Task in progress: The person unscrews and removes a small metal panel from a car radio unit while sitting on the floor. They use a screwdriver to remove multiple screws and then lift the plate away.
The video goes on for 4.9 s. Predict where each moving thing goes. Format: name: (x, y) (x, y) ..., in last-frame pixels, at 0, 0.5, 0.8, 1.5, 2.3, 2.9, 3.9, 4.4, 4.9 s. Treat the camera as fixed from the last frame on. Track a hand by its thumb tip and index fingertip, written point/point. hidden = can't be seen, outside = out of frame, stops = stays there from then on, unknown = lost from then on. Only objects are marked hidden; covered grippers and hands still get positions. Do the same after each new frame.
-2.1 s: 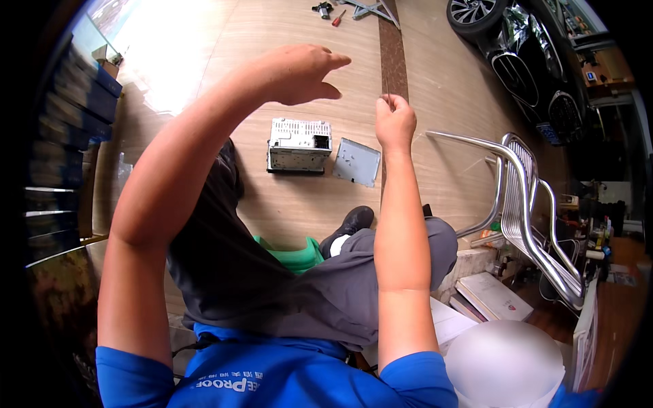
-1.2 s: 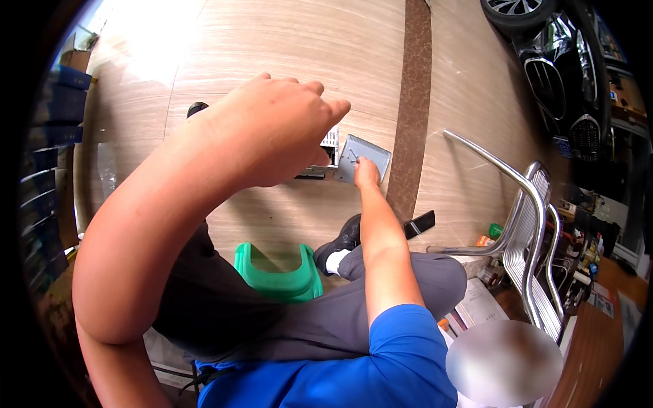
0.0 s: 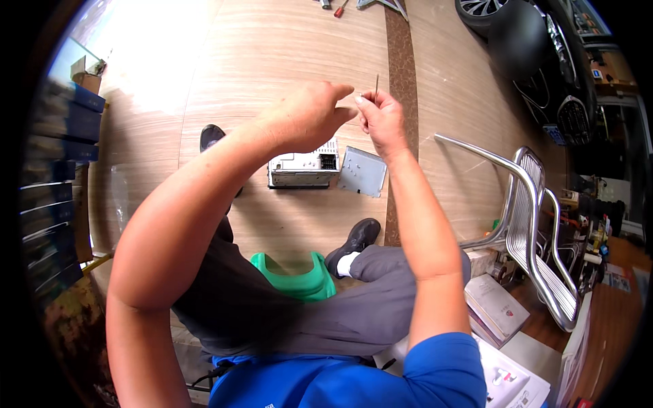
small screwdriver with green and black handle: (377, 94) (378, 113) (367, 121) (345, 112) (318, 154) hidden (310, 159) (309, 134) (355, 107)
left hand: (347, 112)/(342, 89) (365, 100)/(357, 114) (356, 113)/(340, 122) (324, 103)/(309, 92) (307, 137)/(293, 123) (307, 142)/(295, 131) (310, 145)/(299, 129) (307, 141)/(305, 129) (315, 121)/(311, 121)
right hand: (359, 99)/(359, 104) (356, 116)/(355, 111) (350, 124)/(352, 117) (341, 123)/(339, 122) (324, 161)/(324, 159) (323, 166)/(321, 166) (321, 162)/(319, 163) (314, 139)/(308, 128) (355, 110)/(349, 101)

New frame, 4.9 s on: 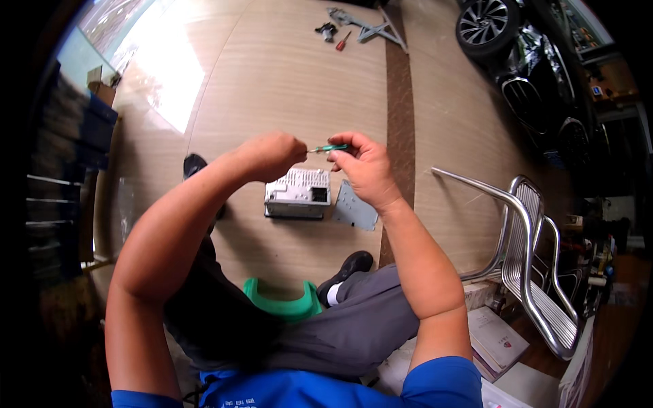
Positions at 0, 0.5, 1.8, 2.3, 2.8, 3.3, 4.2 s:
small screwdriver with green and black handle: (333, 148) (312, 191) (307, 191) (307, 185) stops
left hand: (298, 161)/(295, 161) (292, 179)/(287, 166) stops
right hand: (333, 151)/(328, 142) (314, 190)/(315, 188) (317, 194)/(315, 193) (312, 189)/(316, 188) (310, 186)/(320, 188) (312, 188)/(313, 187) (307, 183)/(311, 186)

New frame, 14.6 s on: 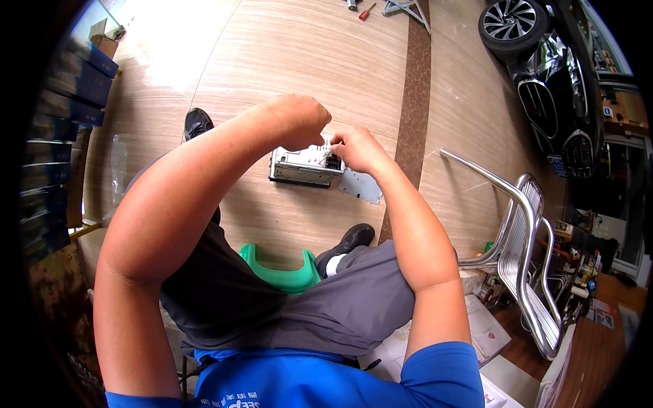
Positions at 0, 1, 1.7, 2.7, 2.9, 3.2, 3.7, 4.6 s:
small screwdriver with green and black handle: (333, 150) (327, 151) (330, 147) (344, 106) (342, 108) (378, 109) (378, 176) hidden
right hand: (334, 150)/(330, 146) (329, 147)/(339, 147) (328, 148)/(330, 142) (353, 100)/(347, 99) (355, 99)/(348, 100) (395, 98)/(388, 101) (375, 161)/(373, 157) (353, 172)/(356, 172)

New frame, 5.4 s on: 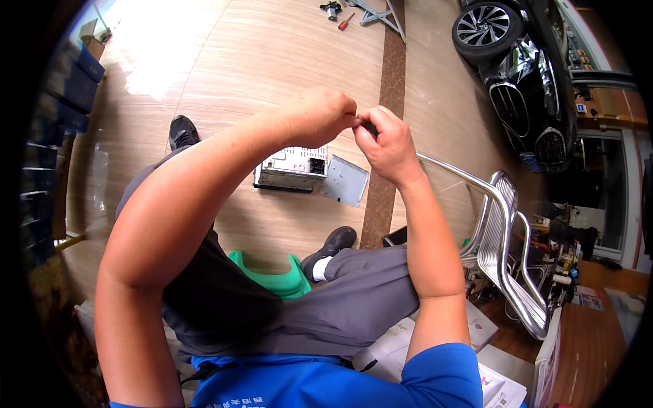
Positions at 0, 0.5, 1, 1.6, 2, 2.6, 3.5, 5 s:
small screwdriver with green and black handle: (367, 125) (376, 126) (375, 118) (334, 133) (304, 162) (302, 163) hidden (314, 153)
left hand: (357, 121)/(340, 123) (357, 114)/(346, 119) (354, 104)/(346, 120) (336, 93)/(328, 92) (340, 102)/(330, 103) (336, 104)/(327, 106) (334, 113)/(327, 104) (322, 123)/(318, 105)
right hand: (357, 127)/(357, 121) (358, 123)/(357, 119) (360, 112)/(359, 112) (328, 131)/(329, 132) (301, 167)/(304, 164) (302, 167)/(305, 165) (300, 165)/(303, 164) (321, 150)/(318, 144)

